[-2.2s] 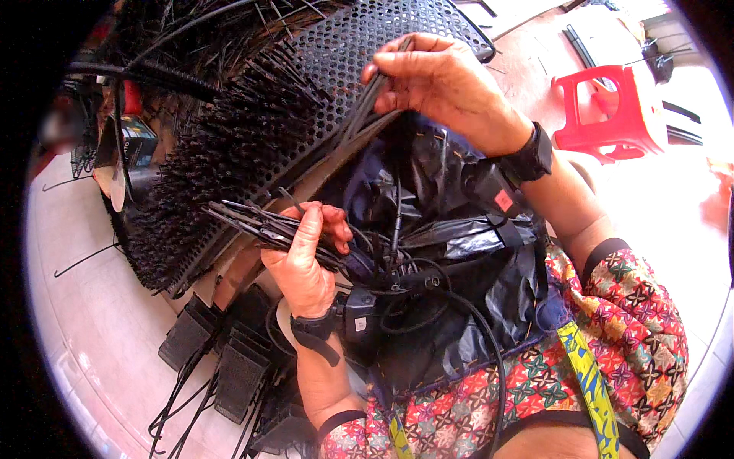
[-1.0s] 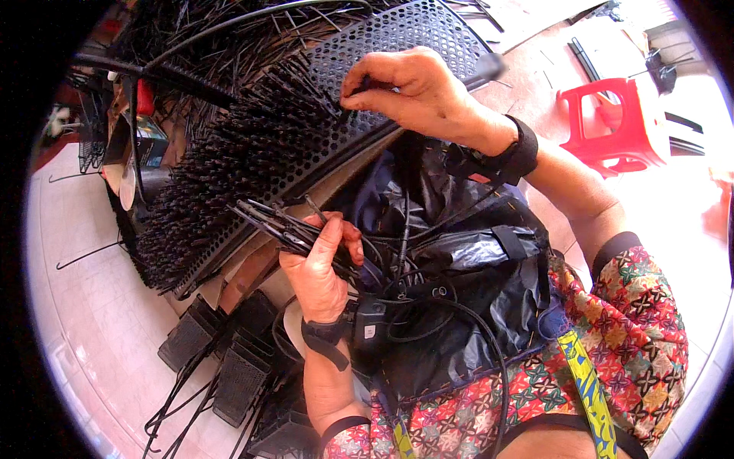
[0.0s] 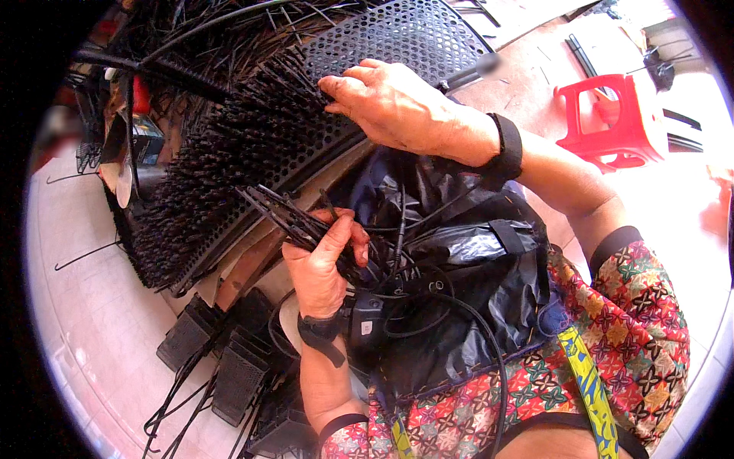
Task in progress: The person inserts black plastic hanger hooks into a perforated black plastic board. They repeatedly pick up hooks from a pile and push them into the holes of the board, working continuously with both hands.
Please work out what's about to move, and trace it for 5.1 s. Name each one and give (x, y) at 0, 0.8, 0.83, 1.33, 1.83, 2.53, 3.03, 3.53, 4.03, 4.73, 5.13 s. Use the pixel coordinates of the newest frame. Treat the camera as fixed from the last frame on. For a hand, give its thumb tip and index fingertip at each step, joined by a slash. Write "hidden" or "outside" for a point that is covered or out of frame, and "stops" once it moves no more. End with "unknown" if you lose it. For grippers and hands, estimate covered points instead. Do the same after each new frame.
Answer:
large bundle of black plastic hooks: (307, 232) (327, 221) (324, 220) (313, 222) (309, 223) (319, 217) (326, 207) (327, 191) (320, 194) (334, 208) (333, 187)
small bunch of black plastic hooks: hidden (360, 185) (363, 180) (361, 90) (344, 101) hidden hidden hidden hidden hidden hidden
left hand: (346, 218)/(340, 214) (373, 226)/(374, 208) (369, 223)/(370, 206) (350, 214)/(351, 201) (344, 214)/(348, 202) (350, 204)/(360, 197) (365, 204)/(371, 199) (362, 184)/(365, 182) (355, 185)/(359, 184) (379, 199)/(380, 198) (383, 177)/(387, 176)
right hand: (336, 111)/(341, 94) (355, 162)/(352, 160) (358, 155)/(354, 154) (372, 70)/(365, 61) (350, 104)/(342, 87) (325, 124)/(323, 115) (316, 151)/(316, 143) (369, 41)/(366, 46) (320, 87)/(337, 79) (351, 178)/(350, 186) (384, 115)/(384, 124)

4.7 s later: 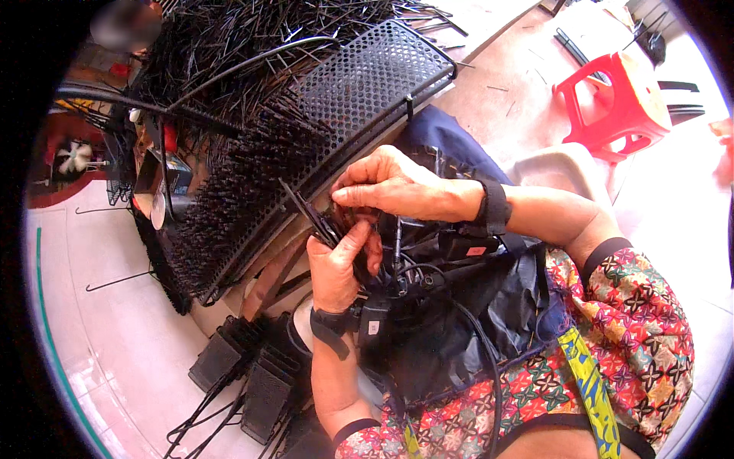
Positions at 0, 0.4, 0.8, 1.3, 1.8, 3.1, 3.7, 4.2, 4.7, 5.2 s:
large bundle of black plastic hooks: (330, 231) (325, 214) (321, 224) (327, 236) (332, 236) (342, 235) (345, 231) (361, 236) (330, 236) (337, 232)
small bunch of black plastic hooks: hidden (363, 169) (345, 80) (309, 65) (305, 74) hidden hidden hidden hidden hidden
small bunch of black plastic hooks: hidden hidden hidden hidden hidden hidden hidden (331, 178) (305, 81) hidden
left hand: (366, 220)/(371, 219) (366, 200)/(372, 199) (355, 203)/(362, 203) (364, 218)/(368, 215) (369, 218)/(372, 218) (380, 221)/(381, 220) (384, 219)/(386, 216) (395, 227)/(400, 226) (352, 218)/(362, 207) (355, 213)/(373, 209)
right hand: (339, 204)/(342, 211) (357, 148)/(361, 155) (353, 50)/(352, 56) (310, 52)/(306, 46) (298, 73)/(296, 61) (303, 87)/(302, 83) (289, 98)/(315, 77) (315, 129)/(317, 137) (300, 64)/(299, 58) (286, 75)/(293, 69)

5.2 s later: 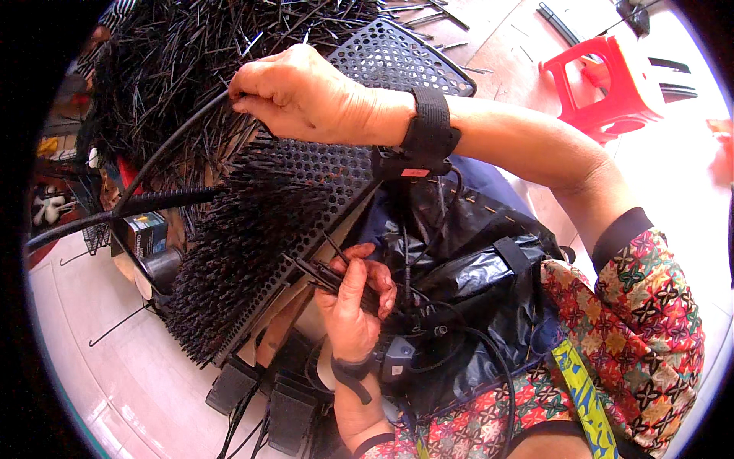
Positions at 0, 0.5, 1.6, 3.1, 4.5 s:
small bunch of black plastic hooks: hidden hidden hidden (359, 116) (279, 105)
left hand: (350, 262)/(368, 249) (344, 257)/(366, 246) (373, 271)/(383, 268) (342, 254)/(358, 249) (343, 258)/(357, 252)
right hand: (243, 111)/(251, 101) (260, 141)/(255, 130) (341, 283)/(352, 281) (350, 98)/(352, 93) (269, 111)/(263, 103)

